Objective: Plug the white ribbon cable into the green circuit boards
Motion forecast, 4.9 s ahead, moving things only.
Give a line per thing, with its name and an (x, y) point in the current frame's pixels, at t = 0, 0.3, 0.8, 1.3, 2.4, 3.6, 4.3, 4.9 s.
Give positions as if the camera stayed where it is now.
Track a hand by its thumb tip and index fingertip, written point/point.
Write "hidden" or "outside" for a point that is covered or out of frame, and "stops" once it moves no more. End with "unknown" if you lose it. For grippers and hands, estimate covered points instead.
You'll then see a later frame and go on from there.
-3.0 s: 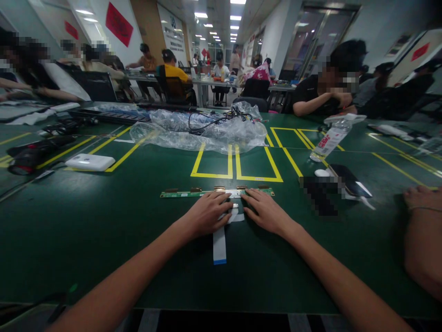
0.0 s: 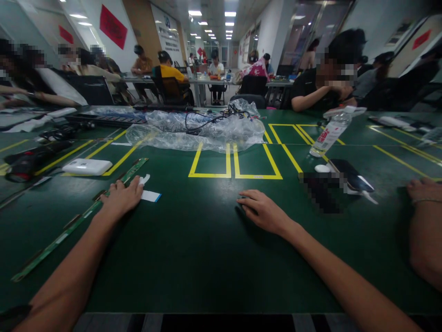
long green circuit board: hidden (92, 207) (92, 207) (118, 197) (207, 193) (150, 194) (113, 197) (115, 194)
white ribbon cable: hidden (149, 195) (214, 223) (212, 226) (210, 233) (185, 194) (156, 186) (158, 185)

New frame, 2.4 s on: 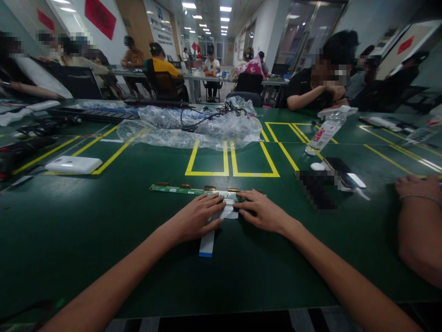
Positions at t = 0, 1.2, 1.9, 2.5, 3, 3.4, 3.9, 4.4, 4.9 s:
long green circuit board: (207, 192) (147, 193) (105, 197) (108, 193) (108, 193) (118, 190) (117, 189) (117, 187) (120, 188)
white ribbon cable: (209, 232) (182, 193) (151, 184) (154, 183) (156, 185) (163, 186) stops
left hand: (222, 221)/(227, 203) (179, 186)/(178, 177) (149, 178)/(136, 175) (151, 177)/(138, 172) (153, 178)/(142, 172) (160, 179)/(151, 171) stops
right hand: (241, 213)/(232, 207) (246, 202)/(238, 196) (246, 203)/(238, 197) (247, 200)/(239, 197) (247, 201)/(239, 197) (247, 201)/(239, 197) (244, 200)/(236, 196) stops

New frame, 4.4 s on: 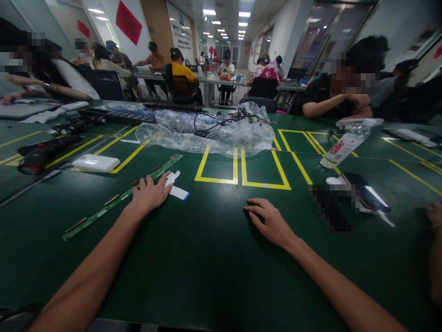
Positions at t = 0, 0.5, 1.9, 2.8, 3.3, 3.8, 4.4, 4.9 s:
long green circuit board: (131, 192) (134, 193) (216, 210) (215, 212) (164, 201) (136, 205) (101, 210) (113, 204)
white ribbon cable: (173, 189) (173, 191) (227, 244) (225, 244) (195, 202) (202, 216) (215, 239) (217, 242)
left hand: (171, 183)/(162, 173) (171, 184)/(164, 173) (232, 231)/(237, 214) (233, 229)/(235, 212) (193, 195)/(194, 183) unknown
right hand: (251, 214)/(243, 209) (250, 215)/(243, 208) (252, 226)/(242, 215) (250, 226)/(241, 212) (256, 217)/(247, 202) (255, 219)/(246, 209) (242, 240)/(230, 222) (242, 240)/(231, 219)

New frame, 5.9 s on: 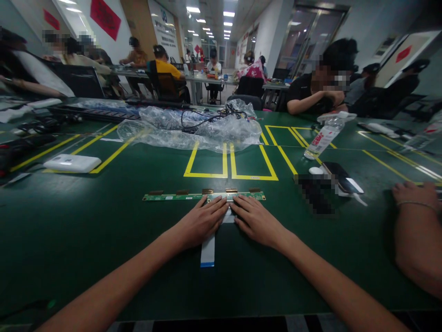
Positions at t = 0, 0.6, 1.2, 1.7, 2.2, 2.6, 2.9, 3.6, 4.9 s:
white ribbon cable: (209, 240) (213, 238) (212, 237) (211, 234) (210, 232) (210, 233) (212, 233) stops

